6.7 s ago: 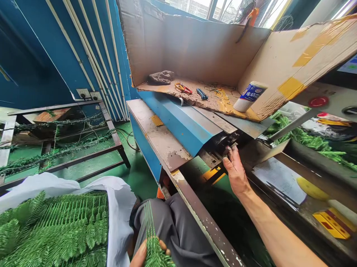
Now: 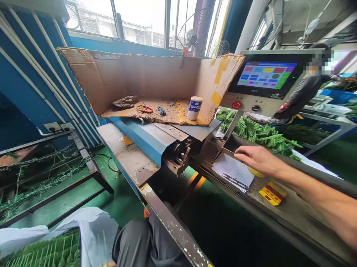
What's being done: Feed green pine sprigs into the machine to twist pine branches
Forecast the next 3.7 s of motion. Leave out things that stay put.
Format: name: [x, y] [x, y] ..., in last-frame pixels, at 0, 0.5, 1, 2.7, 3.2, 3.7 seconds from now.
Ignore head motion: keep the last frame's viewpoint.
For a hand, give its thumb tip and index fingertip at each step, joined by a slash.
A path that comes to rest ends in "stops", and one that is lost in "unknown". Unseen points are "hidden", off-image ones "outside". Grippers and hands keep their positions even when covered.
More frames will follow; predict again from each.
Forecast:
thin metal wire rod: [229, 151] [183, 155] hidden hidden hidden hidden
right hand: [235, 154]/[234, 156] [185, 159]/[184, 155] [172, 171]/[184, 155] [189, 163]/[187, 152] outside outside

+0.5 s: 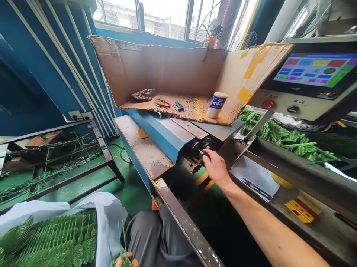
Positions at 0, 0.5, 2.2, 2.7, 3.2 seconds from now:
right hand: [205, 156]/[203, 151] [191, 167]/[204, 152] [210, 161]/[209, 149] outside outside

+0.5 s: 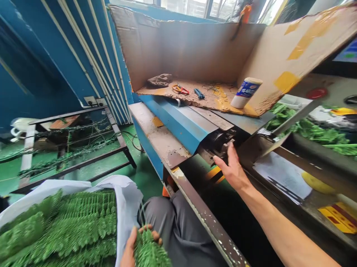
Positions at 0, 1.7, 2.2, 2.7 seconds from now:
right hand: [216, 158]/[229, 144] [237, 154]/[237, 141] outside outside

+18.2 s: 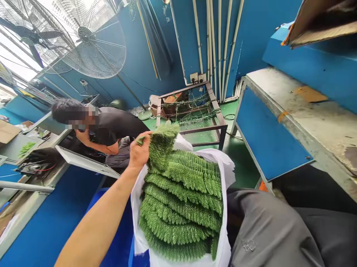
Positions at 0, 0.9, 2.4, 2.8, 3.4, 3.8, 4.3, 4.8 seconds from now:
large bunch of green pine sprigs: [162, 147] hidden hidden hidden outside outside outside hidden

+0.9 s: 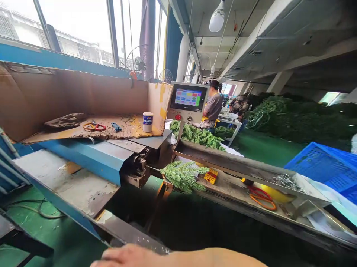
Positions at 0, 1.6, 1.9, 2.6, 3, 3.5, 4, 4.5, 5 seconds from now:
green pine sprig: hidden hidden hidden hidden hidden hidden [161, 218] [161, 177] [152, 183]
thin metal wire rod: hidden hidden [152, 168] [143, 167] hidden hidden hidden hidden hidden

